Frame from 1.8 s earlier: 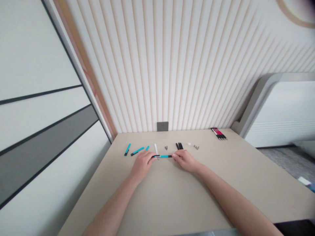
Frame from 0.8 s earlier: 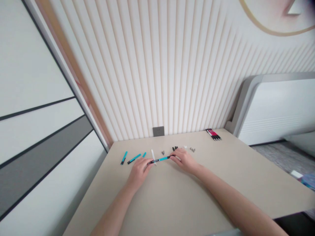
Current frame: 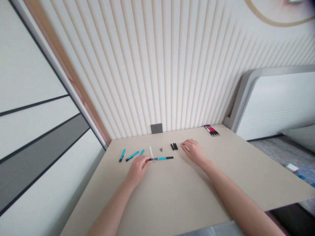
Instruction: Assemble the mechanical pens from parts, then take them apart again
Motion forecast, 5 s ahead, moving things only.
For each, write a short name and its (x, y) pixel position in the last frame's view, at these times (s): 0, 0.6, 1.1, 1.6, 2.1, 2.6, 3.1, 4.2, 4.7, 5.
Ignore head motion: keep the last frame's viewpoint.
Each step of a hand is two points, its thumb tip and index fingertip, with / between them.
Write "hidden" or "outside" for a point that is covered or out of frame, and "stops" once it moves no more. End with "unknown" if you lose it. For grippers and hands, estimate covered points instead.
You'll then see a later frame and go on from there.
silver cone pen tip: hidden (190, 145) (175, 150) (173, 153) (174, 157) (174, 156) (174, 157) (175, 158) (172, 167) (170, 174)
left hand: (151, 161)/(152, 160) (150, 160)/(151, 159) (149, 159)/(151, 159) (150, 160)/(152, 158) (150, 160)/(152, 159) (150, 160)/(152, 159) (151, 160)/(152, 159) (151, 161)/(153, 160) (151, 156)/(148, 149) (157, 161)/(151, 147)
right hand: (182, 146)/(181, 148) (193, 147)/(193, 147) (177, 150)/(175, 148) (174, 154)/(172, 152) (174, 153)/(176, 163) (175, 154)/(176, 161) (174, 157)/(176, 163) (175, 159)/(180, 166) (166, 171)/(171, 177) (162, 177)/(167, 182)

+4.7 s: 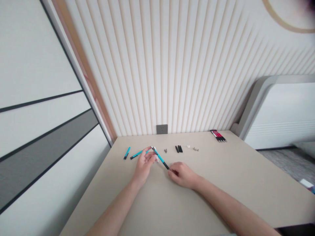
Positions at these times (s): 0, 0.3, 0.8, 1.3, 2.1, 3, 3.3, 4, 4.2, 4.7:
teal pen with black grip: (161, 159) (161, 161) (168, 170) (170, 167) (169, 153) (229, 131) (223, 130) (222, 132) stops
silver cone pen tip: (176, 169) (174, 176) (169, 187) (169, 184) hidden hidden hidden hidden hidden hidden
left hand: (156, 155)/(153, 148) (162, 161)/(156, 147) (170, 171)/(162, 150) (170, 172)/(164, 152) (177, 160)/(172, 151) (205, 165)/(202, 172) unknown
right hand: (170, 173)/(175, 179) (165, 178)/(170, 183) (166, 166)/(165, 151) (170, 161)/(170, 150) (177, 164)/(172, 159) (233, 135)/(229, 135) (228, 133)/(225, 136) unknown

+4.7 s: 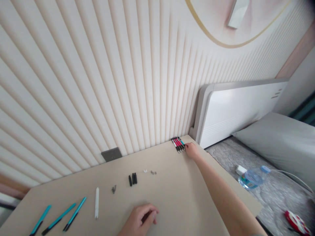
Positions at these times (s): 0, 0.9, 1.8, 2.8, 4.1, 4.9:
teal pen barrel with black clip: (59, 219) (59, 219) (59, 219) (70, 219) (89, 231) (94, 229)
left hand: (156, 212)/(158, 218) (158, 218)/(161, 224) (104, 231)/(112, 226) (60, 231)/(68, 219) outside/(96, 225) outside/(98, 228)
right hand: (187, 146)/(184, 148) (185, 146)/(186, 145) (177, 151)/(180, 144) (136, 195)/(133, 190) (117, 207)/(113, 208) (101, 230)/(92, 229)

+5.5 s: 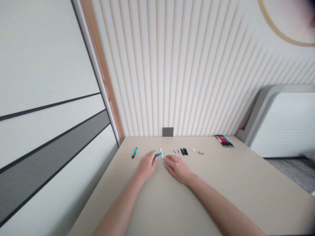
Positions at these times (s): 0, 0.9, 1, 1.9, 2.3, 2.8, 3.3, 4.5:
teal pen barrel with black clip: (157, 155) (158, 157) (157, 156) (161, 159) (162, 160) (163, 160) (161, 160) (159, 159)
thin white pen refill: (163, 158) (169, 157) (170, 155) (169, 159) (169, 158) (169, 159) (170, 159) (172, 155)
left hand: (157, 158)/(160, 155) (156, 160)/(160, 158) (154, 158)/(158, 156) (158, 160)/(163, 159) (159, 161)/(163, 160) (160, 162)/(164, 161) (160, 161)/(164, 160) (155, 160)/(160, 159)
right hand: (168, 167)/(163, 161) (177, 158)/(177, 161) (179, 156)/(178, 159) (173, 159)/(169, 160) (173, 159)/(170, 160) (174, 158)/(171, 160) (173, 160)/(169, 161) (179, 159)/(177, 159)

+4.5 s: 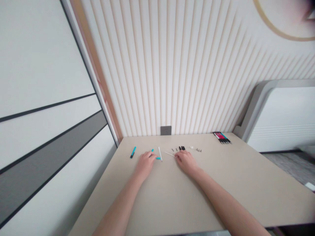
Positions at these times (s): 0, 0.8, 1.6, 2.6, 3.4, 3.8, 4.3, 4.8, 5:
small white plastic pen part: hidden hidden hidden (193, 147) (168, 160) hidden hidden hidden hidden
left hand: (154, 159)/(159, 158) (155, 157)/(159, 156) (156, 158)/(159, 158) (158, 160)/(160, 159) (161, 163)/(165, 161) (162, 162)/(165, 161) (162, 162)/(165, 161) (162, 162)/(165, 159) (160, 160)/(164, 157)
right hand: (178, 157)/(175, 158) (172, 159)/(171, 159) (174, 156)/(174, 157) (192, 145)/(190, 146) (168, 161)/(165, 159) (168, 160)/(165, 160) (168, 160)/(167, 161) (168, 160)/(164, 158) (173, 156)/(170, 155)

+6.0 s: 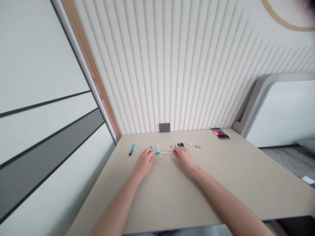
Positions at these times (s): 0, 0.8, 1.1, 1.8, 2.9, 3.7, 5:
teal pen barrel with black clip: (157, 153) (161, 158) (158, 155) (157, 156) (158, 155) stops
left hand: (155, 154)/(159, 153) (159, 160)/(164, 158) (157, 156)/(160, 155) stops
right hand: (174, 153)/(173, 155) (167, 159)/(164, 156) (175, 150)/(172, 149) (176, 150)/(174, 152) (173, 152)/(172, 153) (172, 153)/(171, 155) (171, 155)/(171, 158)

